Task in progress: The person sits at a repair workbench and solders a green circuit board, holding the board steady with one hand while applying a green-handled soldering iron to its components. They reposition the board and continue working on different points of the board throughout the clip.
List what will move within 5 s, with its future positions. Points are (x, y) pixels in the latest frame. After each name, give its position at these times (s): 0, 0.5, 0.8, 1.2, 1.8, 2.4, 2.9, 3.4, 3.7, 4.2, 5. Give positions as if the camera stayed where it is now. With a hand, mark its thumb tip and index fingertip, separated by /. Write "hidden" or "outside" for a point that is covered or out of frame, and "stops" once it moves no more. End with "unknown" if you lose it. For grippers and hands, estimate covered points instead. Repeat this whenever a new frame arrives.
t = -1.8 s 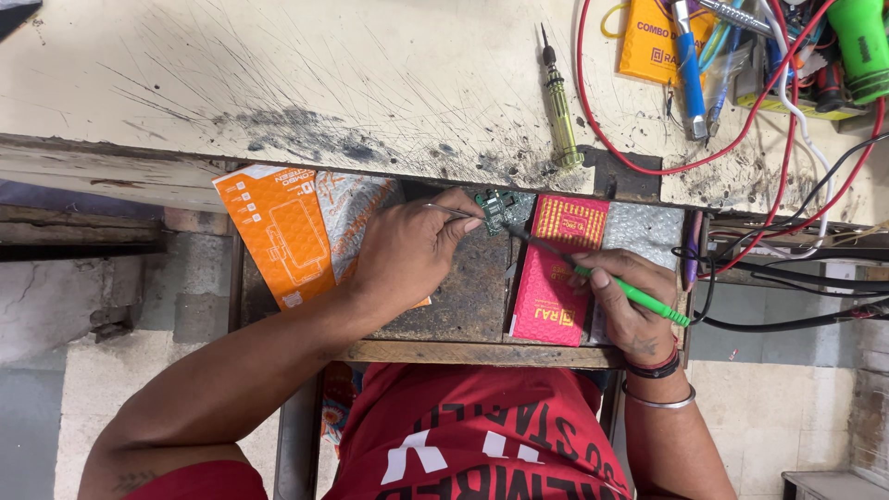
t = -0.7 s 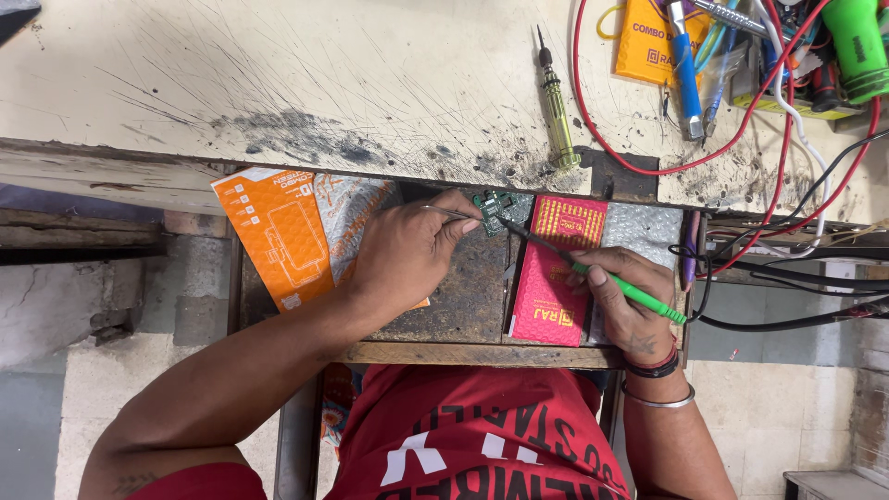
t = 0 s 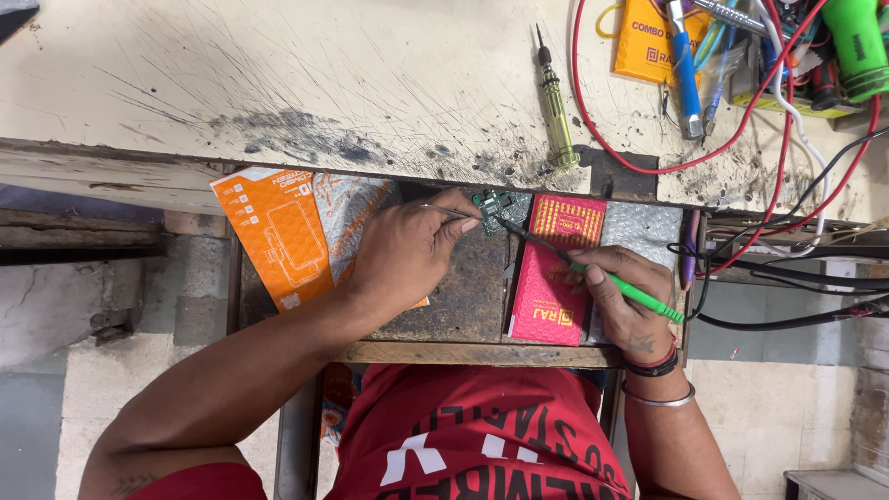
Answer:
green-handled soldering iron: (607, 279) (606, 278) (603, 282) (604, 281) (611, 281) (607, 281) (596, 281) (598, 275) (592, 277) (593, 273) (583, 275)
thin metal tweezers: (450, 211) (449, 211) (448, 213) (448, 213) (452, 214) (447, 212) (440, 208) (436, 205) (434, 204) (432, 203) (427, 200)
left hand: (474, 221)/(473, 217) (471, 222)/(470, 219) (471, 222)/(470, 219) (473, 222)/(472, 219) (474, 222)/(473, 216) (468, 221)/(467, 215) (463, 219)/(464, 215) (462, 214)/(461, 215) (459, 214)/(458, 212) stops
right hand: (587, 267)/(577, 258) (587, 267)/(576, 258) (584, 269)/(571, 261) (587, 267)/(575, 260) (593, 267)/(580, 258) (590, 267)/(577, 258) (582, 269)/(568, 262) (583, 262)/(568, 254) (579, 264)/(563, 257) (578, 257)/(565, 250) (571, 264)/(557, 255)

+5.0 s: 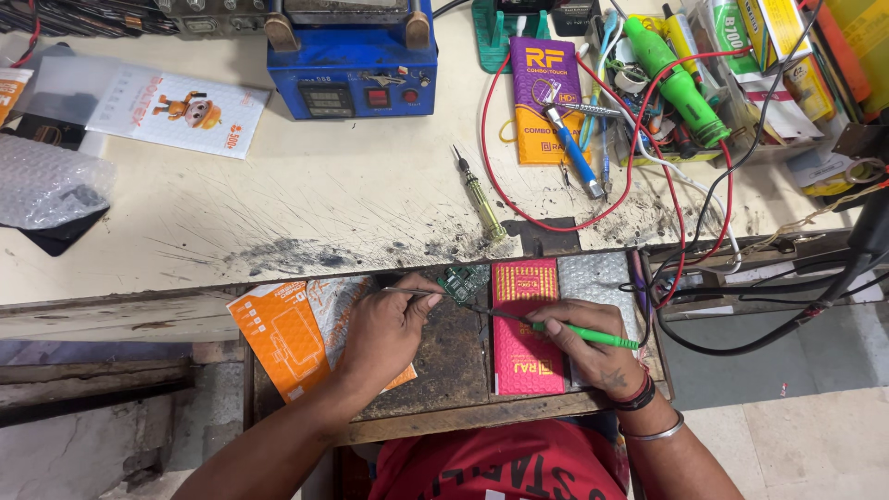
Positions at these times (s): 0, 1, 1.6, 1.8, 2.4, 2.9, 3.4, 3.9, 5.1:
green-handled soldering iron: (564, 331) (576, 334) stops

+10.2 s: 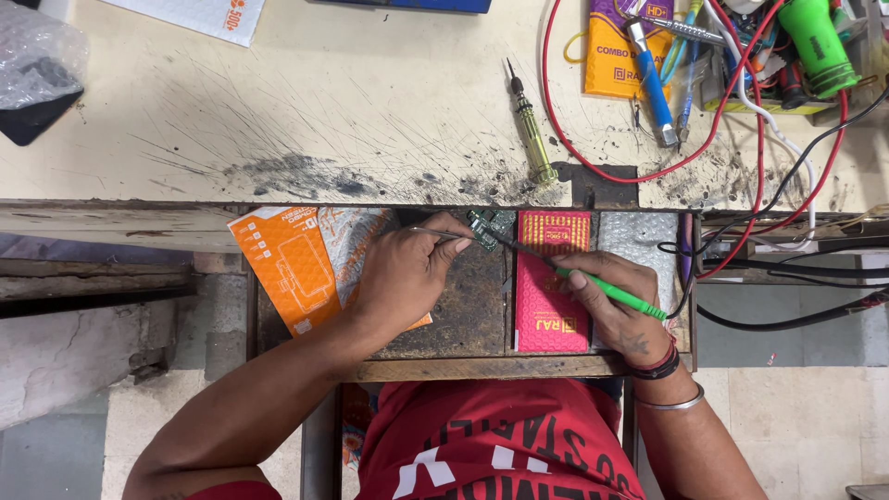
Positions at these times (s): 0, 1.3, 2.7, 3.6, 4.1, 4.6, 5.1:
green-handled soldering iron: (590, 281) (593, 282) (602, 286) (603, 289) (610, 286) (606, 291) (612, 287)
right hand: (571, 275)/(561, 263) (576, 272)/(565, 262) (584, 275)/(572, 265) (586, 277)/(572, 272) (591, 274)/(578, 266) (588, 277)/(575, 272) (595, 272)/(580, 265)

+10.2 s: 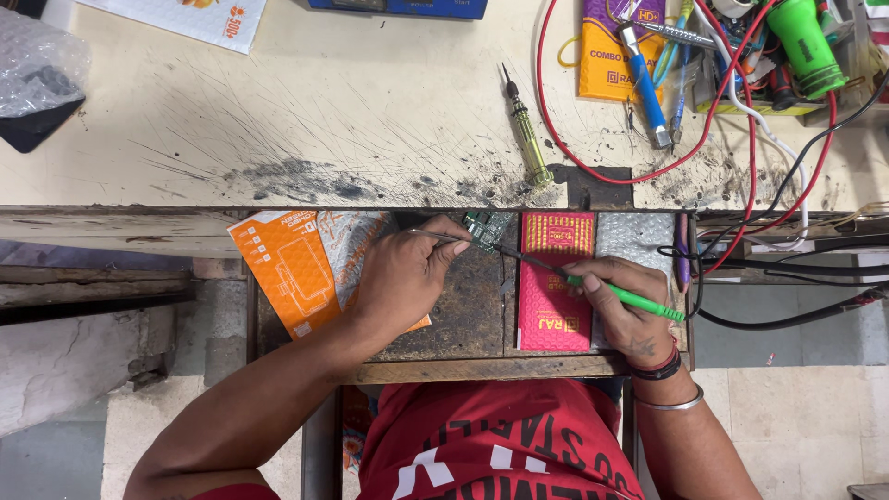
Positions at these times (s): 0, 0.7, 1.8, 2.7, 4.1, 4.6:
green-handled soldering iron: (604, 289) (607, 287) (590, 282) (580, 278) (577, 282) (600, 291)
small green circuit board: (483, 229) (483, 228) (471, 222) (464, 223) (459, 227) (471, 231)
thin metal tweezers: (439, 235) (438, 235) (430, 228) (426, 226) (415, 227) (426, 232)
left hand: (464, 244)/(462, 245) (464, 243)/(462, 241) (457, 240)/(456, 235) (454, 235)/(452, 232) (444, 238)/(445, 237) (458, 243)/(459, 245)
right hand: (588, 277)/(573, 271) (589, 274)/(575, 267) (574, 269)/(561, 263) (566, 271)/(554, 261) (565, 275)/(552, 268) (583, 278)/(571, 273)

